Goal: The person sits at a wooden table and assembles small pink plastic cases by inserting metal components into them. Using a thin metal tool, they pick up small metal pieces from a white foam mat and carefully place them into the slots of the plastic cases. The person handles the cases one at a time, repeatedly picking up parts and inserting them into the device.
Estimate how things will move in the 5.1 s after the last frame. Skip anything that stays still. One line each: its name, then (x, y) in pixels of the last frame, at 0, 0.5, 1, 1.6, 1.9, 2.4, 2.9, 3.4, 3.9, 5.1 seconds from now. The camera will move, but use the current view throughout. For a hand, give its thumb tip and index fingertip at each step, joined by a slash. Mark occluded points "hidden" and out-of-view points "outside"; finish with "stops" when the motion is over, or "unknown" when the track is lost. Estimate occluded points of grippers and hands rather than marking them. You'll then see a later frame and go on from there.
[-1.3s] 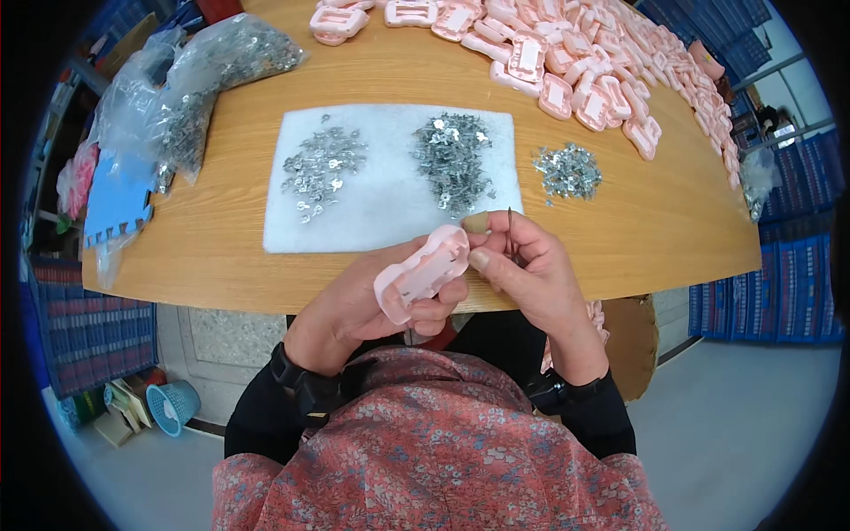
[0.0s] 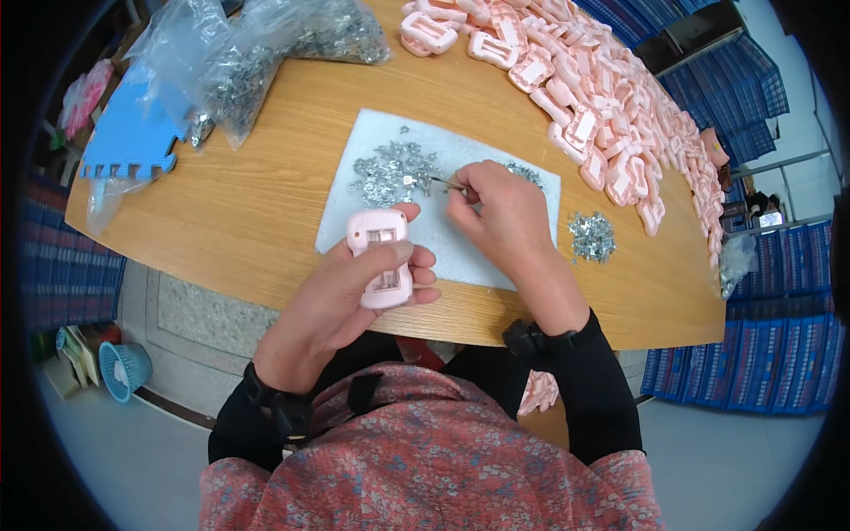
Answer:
pink plastic case: (380, 258) (415, 241) (442, 274) (450, 281) (460, 290) (474, 305) (454, 297) (458, 301) (494, 309) (536, 354)
thin metal tool: (452, 185) (483, 242) (507, 249) (513, 272) (522, 259) (519, 269) (526, 275) (537, 274) (553, 288) (592, 342)
small metal contact piece: (409, 181) (460, 239) hidden hidden hidden hidden hidden hidden hidden hidden
left hand: (402, 241)/(414, 213) (450, 243)/(448, 203) (427, 217)/(478, 238) (439, 224)/(482, 254) (451, 234)/(486, 246) (476, 286)/(483, 259) (471, 266)/(493, 284) (471, 273)/(509, 278) (495, 275)/(509, 285) (547, 331)/(553, 348)
right hand: (458, 195)/(466, 192) (472, 254)/(483, 243) (480, 255)/(487, 250) (488, 265)/(495, 255) (492, 263)/(486, 257) (499, 282)/(500, 260) (492, 288)/(497, 273) (505, 289)/(501, 267) (525, 295)/(512, 283) (568, 353)/(561, 338)

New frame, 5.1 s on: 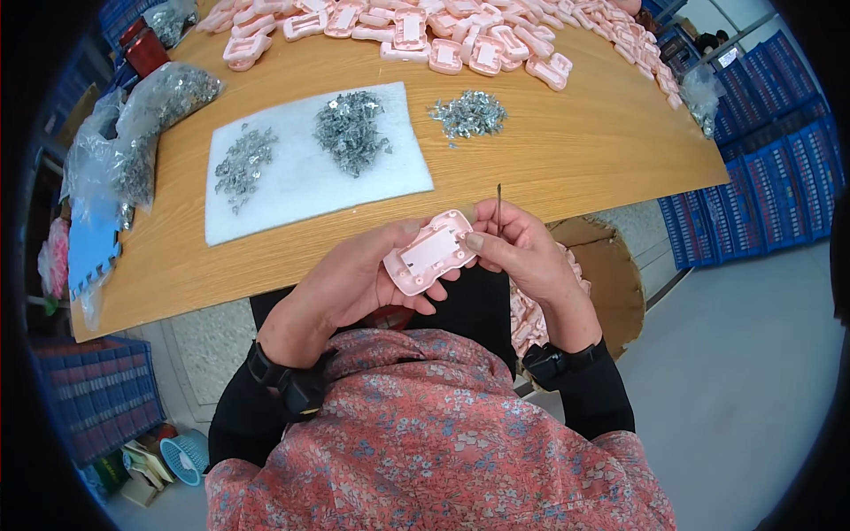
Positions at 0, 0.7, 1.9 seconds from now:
pink plastic case: (430, 252) (440, 229) (436, 233)
thin metal tool: (499, 212) (506, 193) (492, 193)
left hand: (414, 220)/(452, 238) (436, 247)/(437, 184) (433, 228)/(436, 197)
right hand: (470, 236)/(462, 225) (484, 205)/(477, 205) (486, 210)/(476, 205)

